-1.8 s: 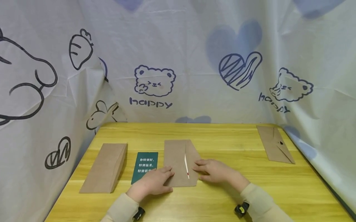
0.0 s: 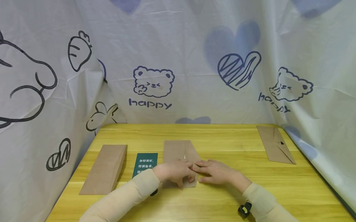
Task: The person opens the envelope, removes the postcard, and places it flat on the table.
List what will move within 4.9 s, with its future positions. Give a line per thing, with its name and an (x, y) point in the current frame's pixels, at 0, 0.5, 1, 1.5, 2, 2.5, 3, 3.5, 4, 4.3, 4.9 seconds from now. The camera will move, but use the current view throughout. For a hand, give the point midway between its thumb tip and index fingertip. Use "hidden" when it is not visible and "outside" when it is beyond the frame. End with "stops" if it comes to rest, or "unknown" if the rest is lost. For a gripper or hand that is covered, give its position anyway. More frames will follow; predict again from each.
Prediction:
right hand: (194, 170) (194, 169) (193, 166) (191, 166) (187, 164) (185, 164) (188, 164) stops

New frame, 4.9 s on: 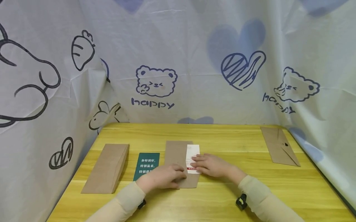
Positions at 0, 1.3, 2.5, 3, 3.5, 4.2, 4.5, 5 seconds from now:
white postcard with red stripe: (193, 159) (211, 163) stops
left hand: (182, 178) (181, 179) (179, 179) (180, 178) (191, 169) (229, 159) (250, 158) (266, 161)
right hand: (192, 163) (213, 168) (216, 171) (213, 170) (226, 165) (261, 159) (280, 156) (281, 158)

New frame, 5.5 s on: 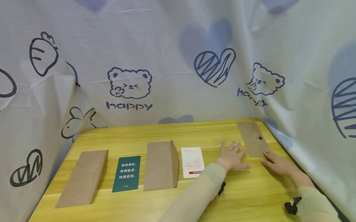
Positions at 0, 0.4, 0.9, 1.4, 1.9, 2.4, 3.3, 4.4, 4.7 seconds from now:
brown envelope with heart seal: (254, 140) (251, 147) (246, 153) (239, 158) (229, 159) (222, 160) stops
left hand: (245, 155) (245, 160) (241, 165) (233, 170) (224, 171) (216, 171) (217, 170) unknown
right hand: (257, 154) (256, 162) (252, 170) (244, 176) (236, 176) (229, 176) (226, 164) (223, 160) (223, 160)

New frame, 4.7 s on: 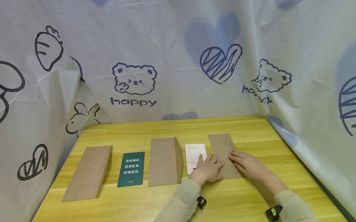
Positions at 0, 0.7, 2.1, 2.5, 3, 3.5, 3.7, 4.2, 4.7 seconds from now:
right hand: (227, 157) (232, 155) (239, 157) stops

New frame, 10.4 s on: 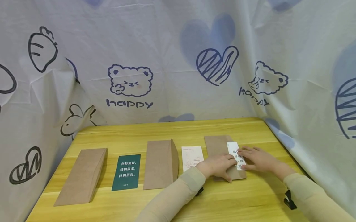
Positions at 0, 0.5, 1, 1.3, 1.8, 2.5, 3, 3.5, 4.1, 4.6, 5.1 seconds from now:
white postcard with dark text: (236, 155) (237, 154) (237, 153) (238, 153) (239, 153) (250, 154) (256, 156) (258, 155) (261, 156) (258, 157) (257, 159)
right hand: (235, 157) (237, 156) (236, 152) (234, 150) (237, 150) (249, 152) (254, 153) (257, 152) (260, 153) (257, 155) (256, 156)

